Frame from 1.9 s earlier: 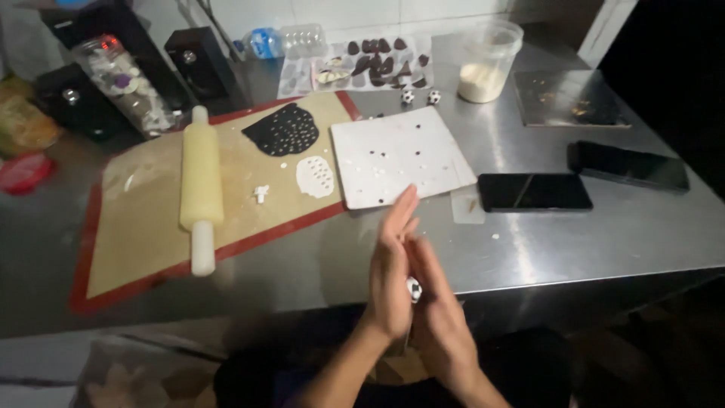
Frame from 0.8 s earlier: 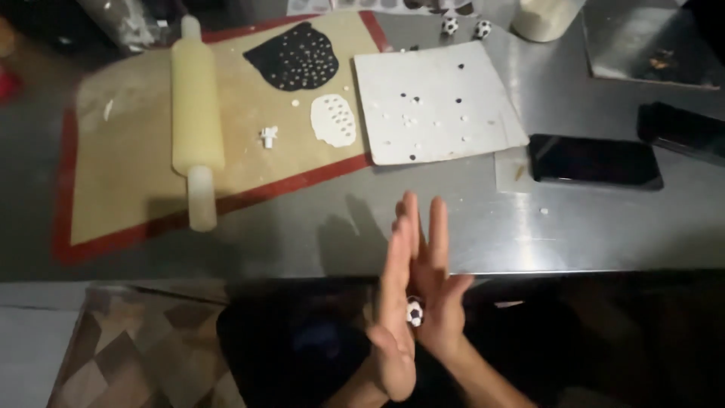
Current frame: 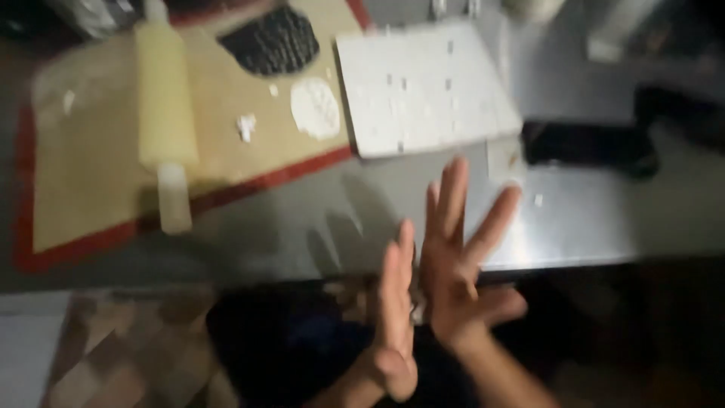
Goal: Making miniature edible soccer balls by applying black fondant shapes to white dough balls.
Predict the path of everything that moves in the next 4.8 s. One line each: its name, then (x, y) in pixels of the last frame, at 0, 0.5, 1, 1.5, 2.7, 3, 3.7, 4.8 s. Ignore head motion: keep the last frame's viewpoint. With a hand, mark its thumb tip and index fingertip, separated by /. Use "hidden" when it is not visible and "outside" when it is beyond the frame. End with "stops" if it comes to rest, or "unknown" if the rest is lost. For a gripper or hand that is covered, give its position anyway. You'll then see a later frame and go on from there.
miniature black-and-white fondant soccer ball: (417, 304) (415, 302) (413, 300) (411, 298) (405, 330) (415, 320) (421, 299) (427, 287)
left hand: (381, 346)/(386, 239) (389, 358)/(394, 220) (398, 351)/(402, 217) (367, 331)/(374, 185) (375, 345)/(390, 206) (393, 334)/(400, 200) (376, 330)/(398, 176) (374, 324)/(412, 173)
right hand: (427, 333)/(489, 203) (521, 327)/(500, 223) (566, 361)/(544, 241) (527, 342)/(513, 213) (528, 357)/(512, 217) (576, 358)/(544, 206) (529, 349)/(529, 205) (584, 345)/(568, 201)

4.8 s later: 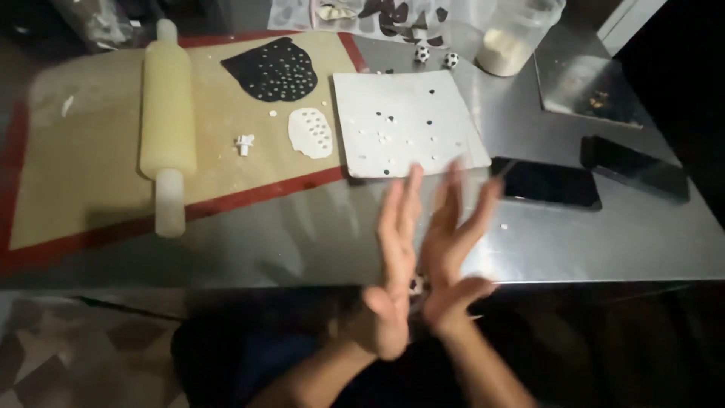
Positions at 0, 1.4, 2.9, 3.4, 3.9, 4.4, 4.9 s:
left hand: (376, 311)/(393, 190) (372, 304)/(385, 181) (367, 260)/(392, 163) (381, 274)/(401, 176) (393, 274)/(412, 182) (369, 236)/(385, 159) (397, 284)/(412, 183)
right hand: (553, 321)/(521, 204) (493, 290)/(481, 188) (527, 296)/(496, 187) (565, 270)/(529, 178) (545, 278)/(521, 181) (527, 291)/(491, 204) (528, 302)/(515, 204)

